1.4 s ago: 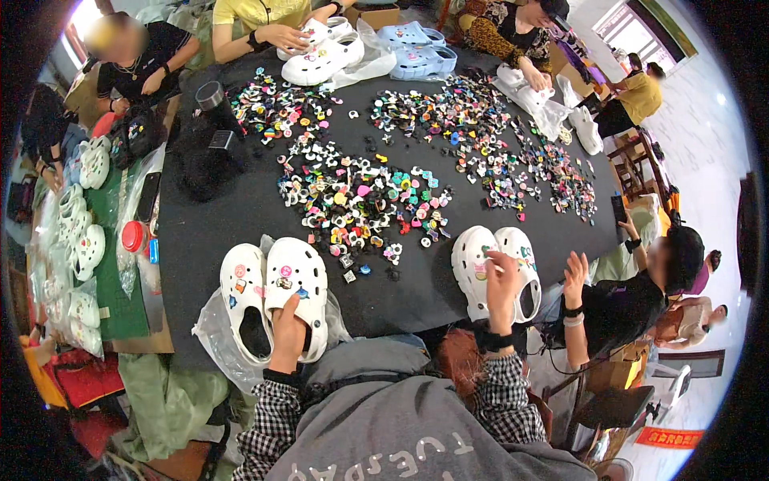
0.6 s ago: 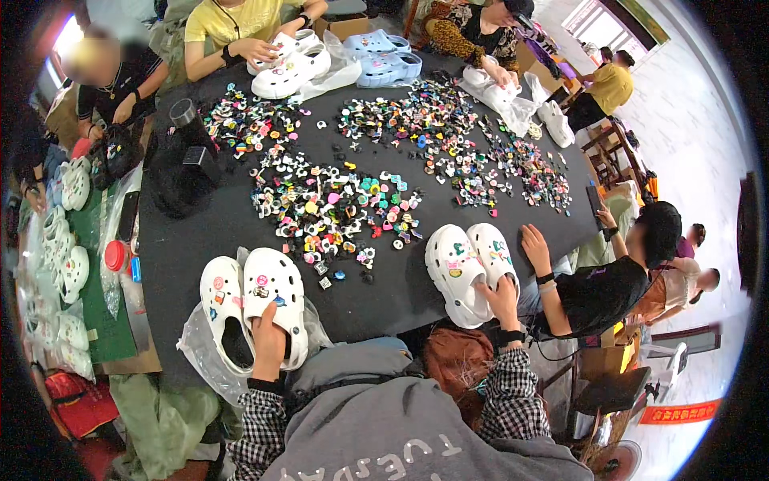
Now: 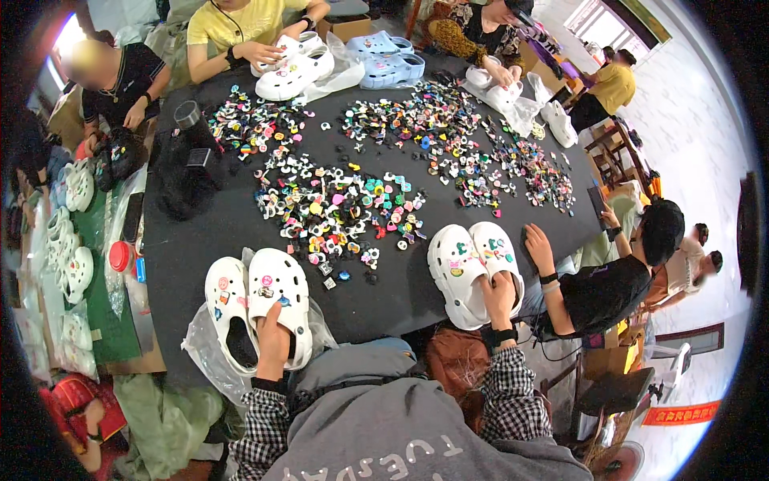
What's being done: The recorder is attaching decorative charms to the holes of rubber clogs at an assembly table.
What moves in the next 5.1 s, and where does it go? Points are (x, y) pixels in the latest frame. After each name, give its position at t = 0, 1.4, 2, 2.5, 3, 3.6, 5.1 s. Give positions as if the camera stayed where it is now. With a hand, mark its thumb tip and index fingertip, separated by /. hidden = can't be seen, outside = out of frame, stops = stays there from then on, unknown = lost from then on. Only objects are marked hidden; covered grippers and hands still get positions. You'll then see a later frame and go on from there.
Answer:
pair of white clogs with green charms: (475, 272) (186, 338) (99, 305) stops
white clog with pink and blue charms: (279, 303) (299, 310) (305, 282) (299, 291) (281, 302) stops
left hand: (278, 306)/(277, 291) (328, 300)/(321, 282) (310, 297)/(319, 282) (307, 295)/(320, 290) (281, 309)/(276, 292) stops
right hand: (484, 280)/(493, 283) (156, 330)/(164, 326) (107, 313)/(109, 313) (297, 226)/(291, 223) (424, 230)/(417, 225) (360, 212)/(356, 200) (382, 189)/(375, 180)

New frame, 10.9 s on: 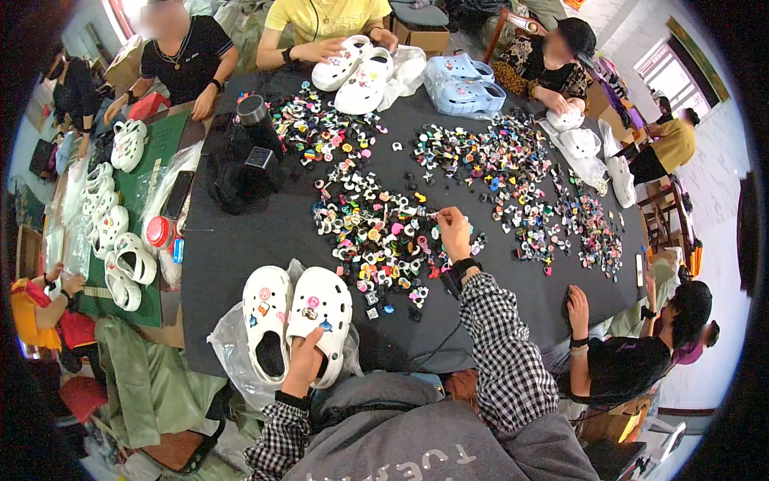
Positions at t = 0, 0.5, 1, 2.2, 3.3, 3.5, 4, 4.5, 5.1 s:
right hand: (440, 215)/(442, 215) (431, 216)/(430, 208) (413, 215)/(411, 206) (407, 241)/(406, 230) (388, 266)/(393, 244) (373, 267)/(379, 238) (353, 255)/(354, 232) (369, 258)/(363, 245) (399, 247)/(397, 237)

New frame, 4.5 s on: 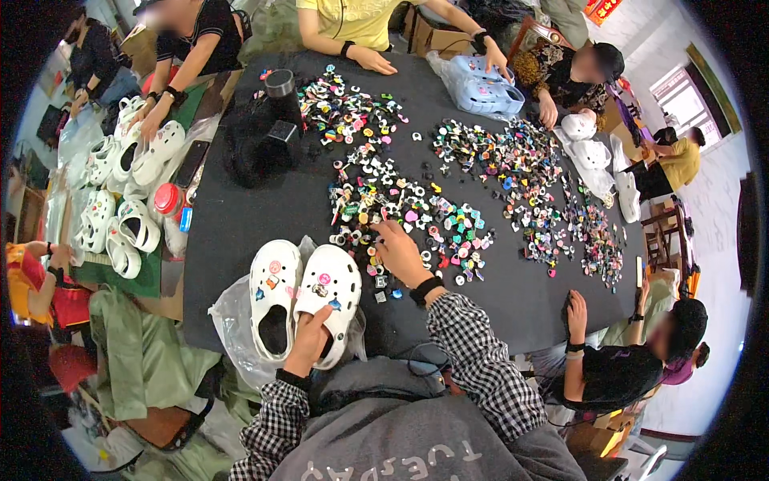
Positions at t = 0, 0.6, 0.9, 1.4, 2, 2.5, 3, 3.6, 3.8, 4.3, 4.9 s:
small pale charm with black back: hidden hidden hidden hidden hidden hidden hidden (483, 265) (485, 262) (499, 265) (491, 259)
right hand: (381, 242)/(376, 229) (411, 234)/(409, 224) (401, 230)/(400, 214) (406, 233)/(403, 219) (406, 244)/(401, 230) (390, 236)/(383, 229) (378, 239)/(386, 233) (489, 264)/(490, 258) (491, 262)/(493, 258) (507, 270)/(500, 252) (496, 257)/(496, 251)

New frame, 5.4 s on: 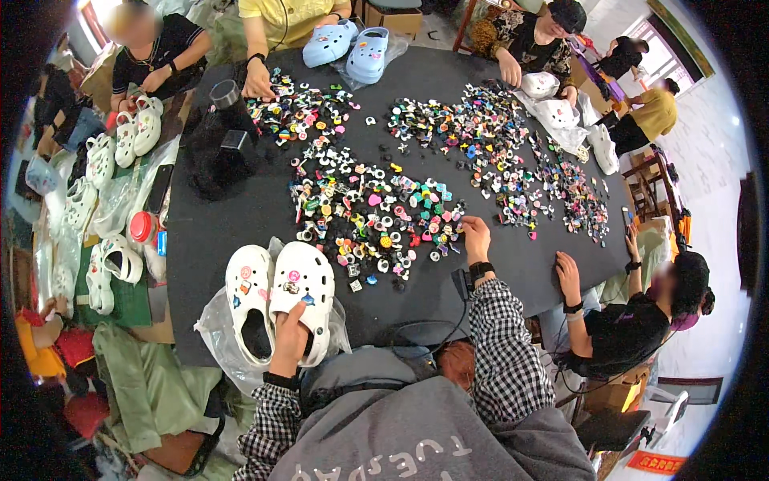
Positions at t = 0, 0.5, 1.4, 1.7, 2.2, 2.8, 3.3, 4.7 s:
right hand: (464, 222)/(462, 218) (438, 231)/(437, 225) (408, 222)/(405, 217) (413, 223)/(410, 217) (418, 225)/(412, 216) (471, 233)/(473, 231) (466, 235)/(471, 232) (430, 253)/(444, 243)

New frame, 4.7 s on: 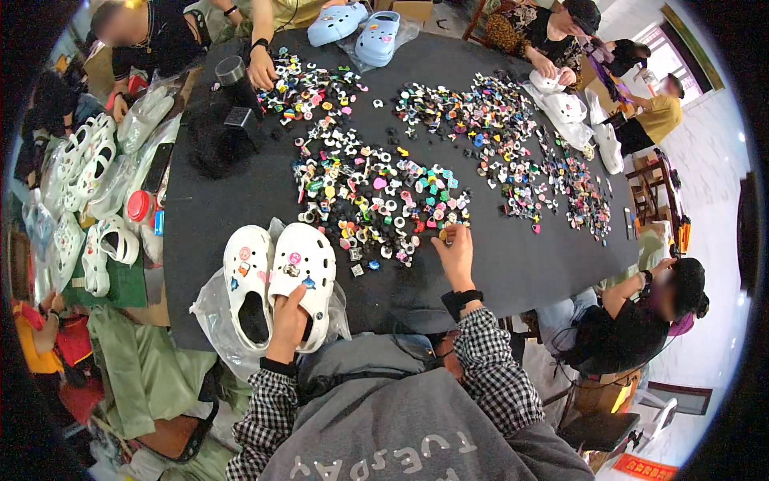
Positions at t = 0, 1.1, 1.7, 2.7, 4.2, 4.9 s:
right hand: (433, 241)/(448, 231) (372, 237)/(367, 223) (361, 237)/(357, 230) (379, 220)/(378, 214) (447, 220)/(449, 217) (450, 222)/(453, 220)

